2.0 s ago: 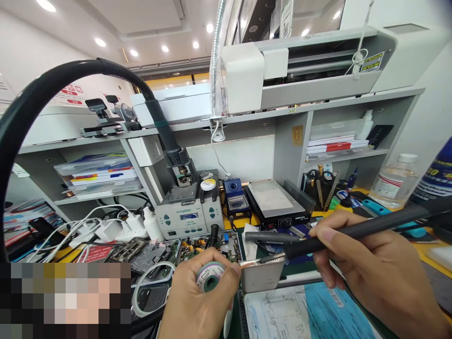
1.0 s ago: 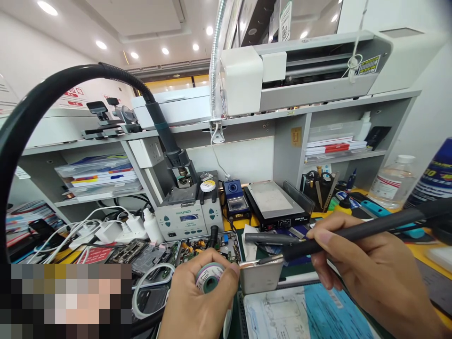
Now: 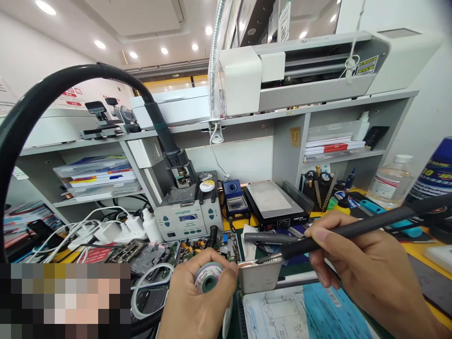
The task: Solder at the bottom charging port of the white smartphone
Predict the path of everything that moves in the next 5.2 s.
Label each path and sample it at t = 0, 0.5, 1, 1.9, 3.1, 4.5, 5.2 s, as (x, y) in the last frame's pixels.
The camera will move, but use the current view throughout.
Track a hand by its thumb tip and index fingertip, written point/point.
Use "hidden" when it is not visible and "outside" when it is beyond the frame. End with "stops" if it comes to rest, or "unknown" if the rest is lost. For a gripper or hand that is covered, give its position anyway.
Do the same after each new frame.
green desoldering wick spool: (209, 280) (209, 279) (209, 280) (209, 281) (209, 281) (219, 303) (220, 307)
left hand: (239, 261)/(234, 288) (238, 260)/(236, 288) (238, 259)/(237, 288) (239, 258)/(234, 288) (242, 256)/(235, 284) (228, 278)/(234, 273) (227, 279)/(235, 275)
right hand: (310, 227)/(314, 242) (310, 228)/(313, 244) (312, 228)/(312, 241) (313, 225)/(315, 241) (315, 225)/(315, 239) (314, 227)/(318, 238) (312, 227)/(310, 231)

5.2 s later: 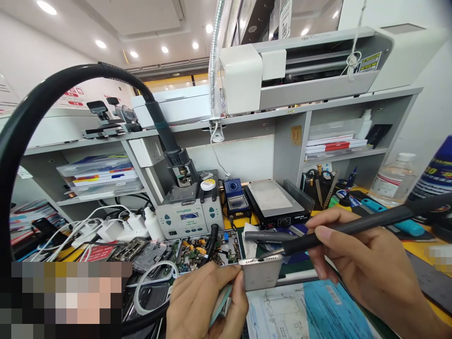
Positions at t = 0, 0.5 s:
green desoldering wick spool: (221, 303) (232, 319)
left hand: (228, 277)/(235, 273) (236, 280)/(244, 282)
right hand: (313, 225)/(311, 229) (323, 237)/(312, 231)

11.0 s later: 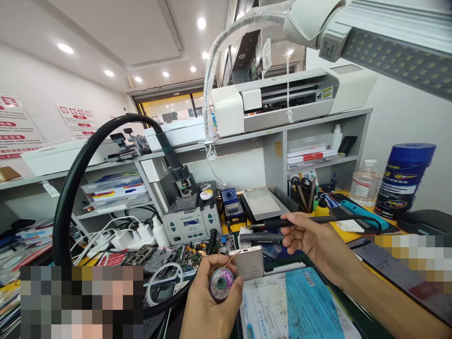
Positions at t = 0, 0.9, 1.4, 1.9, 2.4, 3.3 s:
black soldering iron: (300, 221) (296, 213) (248, 184) (230, 191) (232, 199) (223, 204)
green desoldering wick spool: (221, 283) (236, 281) (236, 281) (236, 281) (236, 281) hidden
left hand: (241, 270)/(229, 266) (218, 290)/(216, 278) (202, 256)/(205, 256) (207, 265)/(210, 265) (212, 267)/(215, 266) (231, 263)/(236, 256)
right hand: (286, 215)/(282, 217) (274, 209)/(278, 212) (237, 189)/(238, 186) (225, 195)/(226, 191) (233, 212)/(235, 209) (241, 269)/(238, 276)

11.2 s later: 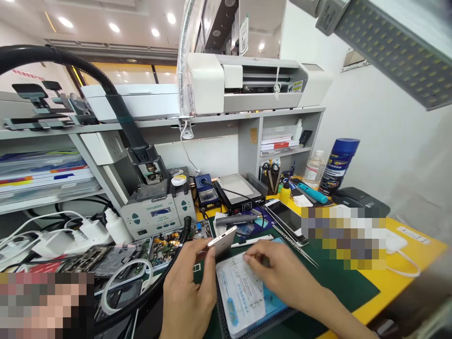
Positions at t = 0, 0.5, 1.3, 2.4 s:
left hand: (211, 252)/(213, 244) (207, 244)/(208, 240) (205, 243)/(203, 238) (222, 231)/(219, 225)
right hand: (248, 254)/(245, 265) outside/(201, 321) (196, 285)/(196, 287) (300, 245)/(299, 251)

